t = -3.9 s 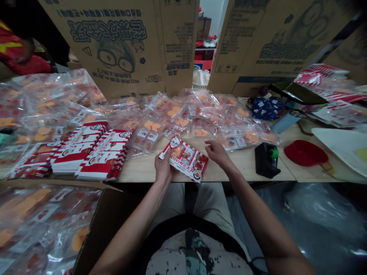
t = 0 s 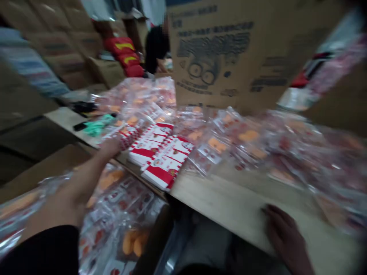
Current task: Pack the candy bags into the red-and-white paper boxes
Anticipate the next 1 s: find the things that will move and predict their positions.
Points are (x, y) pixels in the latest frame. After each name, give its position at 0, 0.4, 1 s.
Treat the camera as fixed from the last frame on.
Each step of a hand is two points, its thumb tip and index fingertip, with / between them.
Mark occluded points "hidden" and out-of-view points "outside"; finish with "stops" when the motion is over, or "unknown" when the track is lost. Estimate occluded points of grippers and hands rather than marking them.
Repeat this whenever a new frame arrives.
red-and-white paper box: (169, 160) (177, 155) (198, 140)
right hand: (268, 223)/(261, 211) (275, 225)/(264, 211) (281, 225)/(269, 210)

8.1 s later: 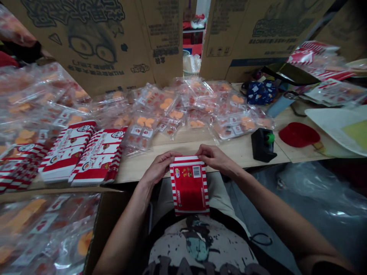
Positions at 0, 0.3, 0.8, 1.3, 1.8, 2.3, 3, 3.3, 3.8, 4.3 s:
red-and-white paper box: (189, 184) (189, 186) (197, 181) (193, 164) (197, 171) (200, 171) (193, 141) (186, 138) (186, 136) (176, 123)
black tape dispenser: (263, 144) (263, 144) (263, 144) (263, 144) (268, 138) (272, 138) (269, 142) stops
left hand: (178, 158)/(182, 155) (178, 164)/(179, 160) (196, 156)/(193, 155) (189, 139)/(182, 136) (191, 150)/(185, 146) (195, 148)/(189, 145) (191, 152)/(193, 150) (184, 148)/(181, 145) (181, 148)/(186, 141) (183, 157)/(191, 154)
right hand: (199, 158)/(199, 158) (200, 162)/(197, 162) (210, 156)/(209, 157) (266, 146)/(264, 141) (268, 143)/(271, 145) (263, 149)/(262, 151) (229, 148)/(225, 148) (192, 142)/(186, 124) (188, 142)/(188, 121) (210, 143)/(203, 125)

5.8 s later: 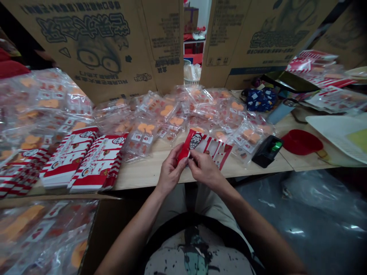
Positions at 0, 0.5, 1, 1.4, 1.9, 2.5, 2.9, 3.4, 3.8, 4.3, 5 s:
red-and-white paper box: (205, 149) (203, 148) (201, 148) (200, 148) (200, 147) (196, 160) (198, 160) (195, 158) (187, 158) (183, 157) (182, 160)
clear candy bag: (244, 140) (244, 140) (244, 140) (244, 140) (244, 140) (244, 140) (244, 140) (244, 140) (244, 140) (244, 133) (238, 134)
left hand: (186, 158)/(184, 143) (183, 158)/(181, 142) (182, 157)/(180, 144) (185, 158)/(183, 142) (182, 156)/(178, 143) (164, 161)/(163, 155) (181, 165)/(181, 153) (187, 164)/(186, 153) (182, 163)/(183, 154) (174, 172)/(180, 165) (220, 128)/(219, 130)
right hand: (187, 161)/(188, 164) (188, 159)/(185, 154) (189, 155)/(188, 154) (186, 153)/(188, 157) (184, 152)/(186, 155) (190, 157)/(182, 153) (181, 160)/(179, 149) (193, 157)/(194, 146) (199, 157)/(199, 144) (217, 139)/(217, 130) (230, 139)/(232, 132)

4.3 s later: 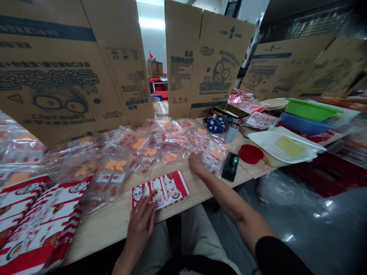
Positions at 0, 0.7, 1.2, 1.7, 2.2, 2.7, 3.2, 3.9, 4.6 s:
clear candy bag: (210, 157) (206, 158) (192, 154) (177, 158) (177, 173) (179, 180) (184, 170) (189, 171) (191, 171)
left hand: (151, 213)/(157, 203) (191, 155)/(191, 156) (176, 149)/(177, 153) (152, 157)/(154, 159) (155, 172)/(152, 172) (163, 179)/(166, 181) (170, 180)/(171, 183) (177, 182)/(163, 163) (179, 198)/(166, 163)
right hand: (191, 165)/(190, 156) (202, 163)/(203, 156) (205, 162)/(206, 155) (193, 159)/(188, 156) (195, 168)/(192, 162) (199, 177)/(196, 170) (206, 172)/(192, 173) (193, 178)/(189, 175) (190, 178)/(185, 172)

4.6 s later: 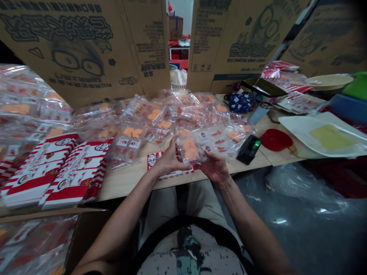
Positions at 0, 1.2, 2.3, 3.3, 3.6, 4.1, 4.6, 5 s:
red-and-white paper box: (171, 164) (177, 150) (175, 168) (170, 171) (175, 159) (171, 157) (173, 160) (164, 161)
clear candy bag: (208, 144) (249, 136) (202, 132) (182, 127) (164, 134) (167, 144) (168, 156) hidden
left hand: (192, 168)/(180, 134) (191, 171)/(163, 127) (174, 162)/(157, 143) (163, 153)/(153, 126) (165, 149)/(155, 130) (162, 153)/(157, 148) (159, 160)/(143, 151) (162, 165)/(148, 152)
right hand: (205, 151)/(199, 146) (217, 150)/(220, 138) (192, 158)/(186, 146) (186, 154)/(178, 137) (184, 132)/(172, 116) (187, 151)/(178, 150) (184, 169)/(174, 164) (157, 179)/(156, 170)

